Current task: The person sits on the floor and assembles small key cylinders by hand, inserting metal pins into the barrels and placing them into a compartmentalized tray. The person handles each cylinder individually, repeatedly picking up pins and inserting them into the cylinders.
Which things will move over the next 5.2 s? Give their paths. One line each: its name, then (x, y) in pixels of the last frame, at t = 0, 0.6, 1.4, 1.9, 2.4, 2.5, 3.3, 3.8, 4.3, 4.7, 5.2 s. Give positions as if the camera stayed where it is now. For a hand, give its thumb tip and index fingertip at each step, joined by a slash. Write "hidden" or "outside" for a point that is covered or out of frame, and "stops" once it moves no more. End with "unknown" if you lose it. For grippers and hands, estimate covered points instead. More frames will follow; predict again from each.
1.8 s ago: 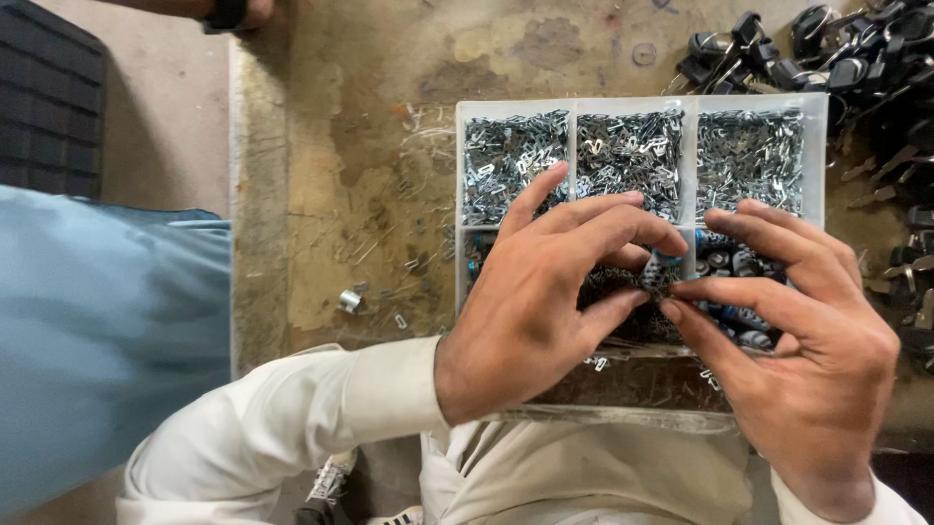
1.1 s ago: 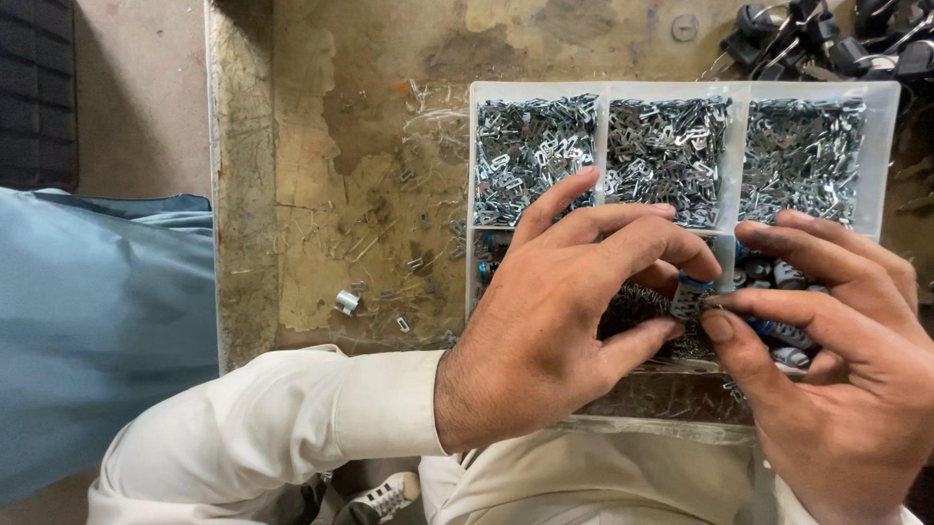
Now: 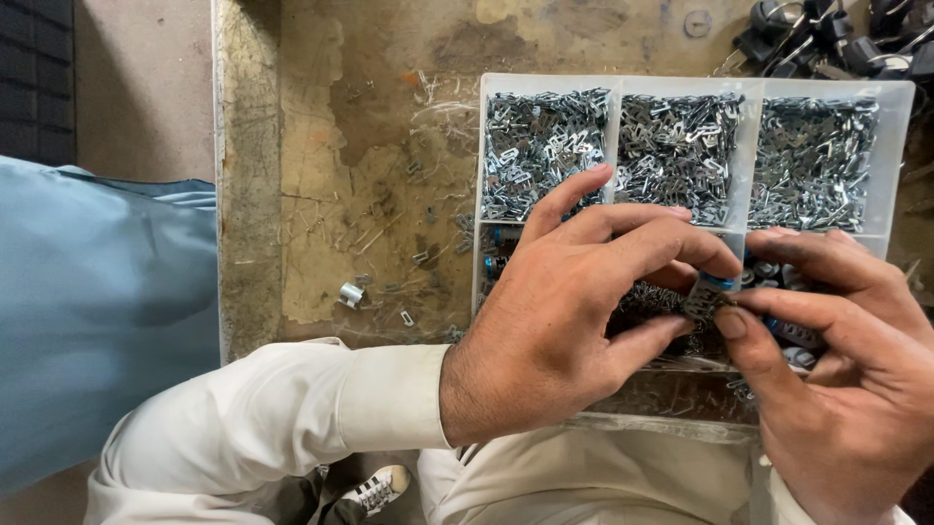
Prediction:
grey lock cylinder with blue cap: (708, 296) (703, 295) (697, 292) (700, 290) (699, 294) (701, 294) (708, 303) (700, 306) (761, 326) outside outside
left hand: (682, 337)/(729, 266) (678, 327)/(732, 261) (674, 327)/(731, 279) (682, 332)/(735, 270) (680, 335)/(729, 277) (681, 338)/(732, 282) (691, 343)/(734, 272) (683, 341)/(732, 284) (751, 371)/(798, 295) outside outside/(685, 497)
right hand: (722, 312)/(744, 301) (722, 313)/(741, 302) (723, 320)/(738, 315) (724, 316)/(739, 301) (727, 318)/(740, 312) (726, 322)/(739, 318) (721, 318)/(751, 295) (714, 328)/(733, 313) outside outside outside

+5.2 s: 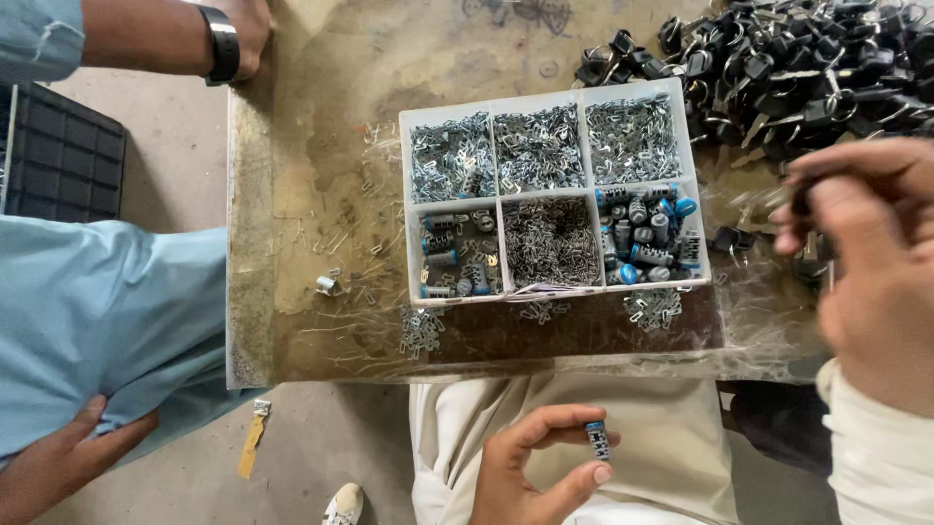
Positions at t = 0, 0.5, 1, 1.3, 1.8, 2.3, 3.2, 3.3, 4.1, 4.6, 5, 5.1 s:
grey lock cylinder with blue cap: (598, 440) (590, 435) (587, 422) (577, 406) (581, 400) (576, 394) (576, 398) (579, 402) (570, 396) (569, 398) (456, 385) (442, 385)
black-headed keys on a ring: (807, 201) (673, 258) (658, 253) (657, 262) stops
left hand: (603, 471)/(595, 419) (596, 466)/(592, 413) (595, 454)/(587, 401) (585, 433)/(578, 384) (590, 430)/(582, 380) (585, 423)/(575, 370) (584, 427)/(579, 368) (585, 430)/(582, 374) (578, 421)/(569, 370) (574, 430)/(566, 370) (470, 406)/(453, 357) (453, 405)/(436, 360)
right hand: (827, 201)/(810, 197) (673, 258)/(682, 242) (672, 264)/(681, 252) (654, 350)/(657, 328) (625, 361)/(624, 332) (601, 402)/(605, 379) (599, 402)/(602, 380) (597, 399)/(602, 377) (601, 403)/(606, 383) (593, 399)/(592, 375) (485, 372)/(456, 327) (464, 365)/(430, 319)

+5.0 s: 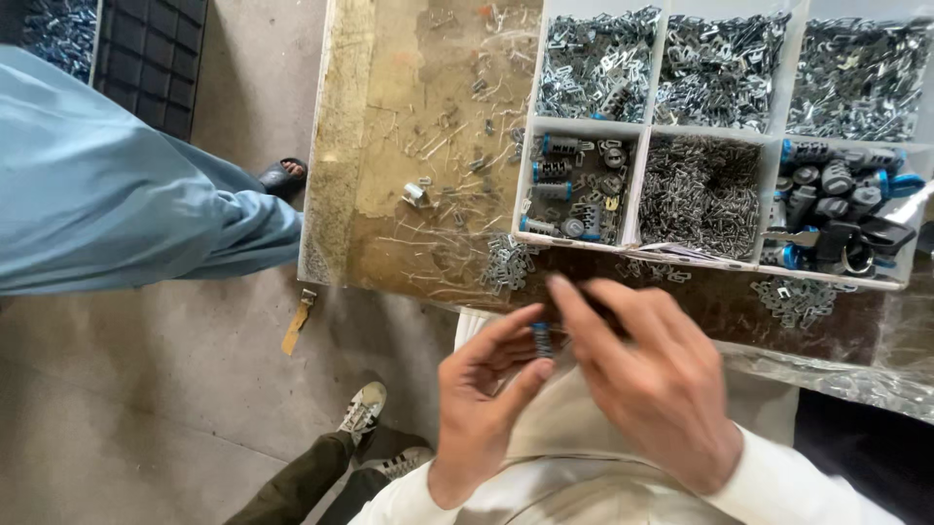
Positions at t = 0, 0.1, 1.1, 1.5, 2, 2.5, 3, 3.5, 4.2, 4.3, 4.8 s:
grey lock cylinder with blue cap: (541, 338) (524, 335) (643, 369) (644, 372) (668, 376) (673, 376) (672, 374) (658, 368) (651, 366) (655, 366) (660, 372)
left hand: (555, 365)/(541, 307) (534, 360)/(520, 305) (643, 402)/(644, 338) (648, 406)/(645, 340) (673, 410)/(670, 346) (677, 411)/(676, 350) (675, 408)/(673, 343) (664, 404)/(660, 337) (657, 399)/(650, 334) (659, 399)/(656, 333) (667, 407)/(661, 339)
right hand: (582, 333)/(565, 276) (559, 320)/(536, 260) (659, 385)/(669, 363) (735, 381)/(734, 359) (761, 346)/(773, 321) (746, 358)/(760, 336) (706, 396)/(718, 377) (708, 371)/(708, 343) (696, 383)/(707, 364) (689, 390)/(697, 370) (730, 367)/(736, 331)

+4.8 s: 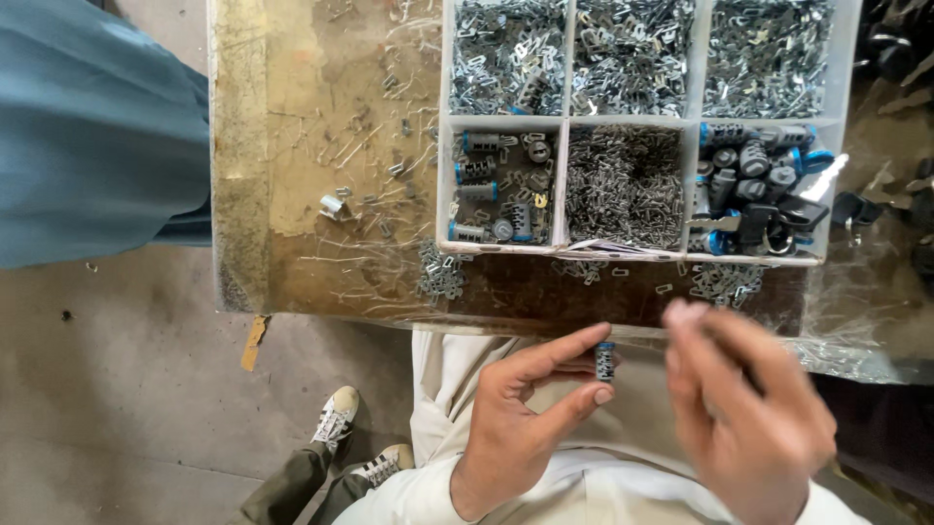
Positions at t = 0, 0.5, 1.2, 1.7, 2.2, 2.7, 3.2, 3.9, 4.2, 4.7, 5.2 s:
grey lock cylinder with blue cap: (604, 362) (610, 363) (610, 369) (600, 380) (610, 386) (604, 449) hidden hidden hidden hidden hidden
grey lock cylinder with blue cap: (477, 191) (477, 191) (477, 191) (477, 191) (477, 191) (477, 191) (477, 191) (561, 360) (582, 353) (653, 156) (652, 151)
black-headed keys on a ring: (773, 222) (773, 222) (773, 222) (740, 297) (683, 383) (630, 423) hidden hidden hidden hidden hidden
left hand: (611, 397)/(604, 327) (615, 398)/(609, 329) (606, 404)/(613, 342) (585, 386)/(601, 357) (595, 393)/(612, 367) (575, 415)/(566, 340) (575, 399)/(586, 358) (555, 389)/(560, 326) (590, 391)/(575, 317) (639, 197)/(660, 113) (641, 202)/(675, 125)
right hand: (672, 350)/(674, 315) (637, 384)/(645, 364) (622, 380)/(634, 348) (774, 313)/(779, 292) (689, 402)/(676, 361) (625, 459)/(617, 431) (539, 239)/(532, 192) (577, 401)/(549, 344) (606, 356)/(604, 302) (663, 214)/(671, 167) (672, 210)/(678, 174)

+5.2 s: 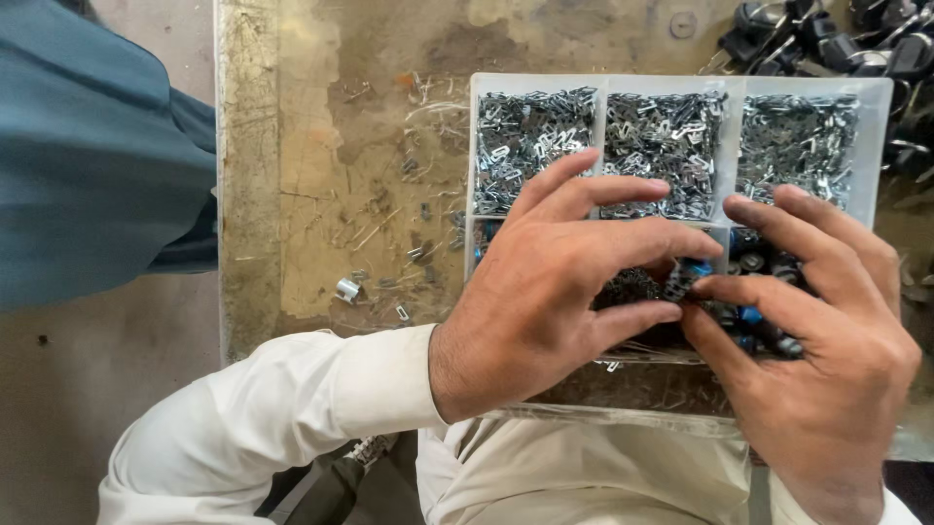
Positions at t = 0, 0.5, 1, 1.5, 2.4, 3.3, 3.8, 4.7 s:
right hand: (696, 313)/(705, 282) (709, 308)/(723, 290) (696, 308)/(714, 286) (701, 303)/(724, 298) (699, 301)/(715, 286) (731, 306)/(739, 295) (708, 298)/(735, 298) (697, 295)/(720, 285)

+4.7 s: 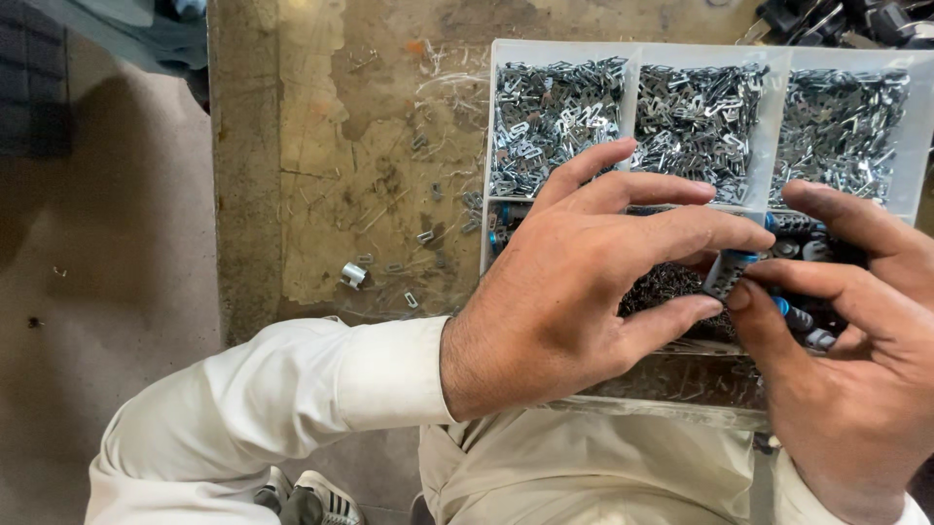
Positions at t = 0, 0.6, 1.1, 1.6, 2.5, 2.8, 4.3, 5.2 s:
grey lock cylinder with blue cap: (727, 273) (733, 288) (734, 286) (728, 282) outside outside (667, 491) (679, 483)
black-headed keys on a ring: hidden hidden hidden hidden hidden outside (849, 344) (849, 344)
left hand: (710, 319)/(763, 238) (716, 337)/(760, 256) (716, 331)/(758, 255) (712, 321)/(762, 246) outside/(758, 515) outside outside/(670, 455) outside/(677, 446)
right hand: (730, 293)/(756, 284) (768, 291)/(783, 290) (755, 291)/(766, 296) (739, 298)/(756, 296) outside outside (791, 462)/(814, 440) (698, 492)/(713, 476)

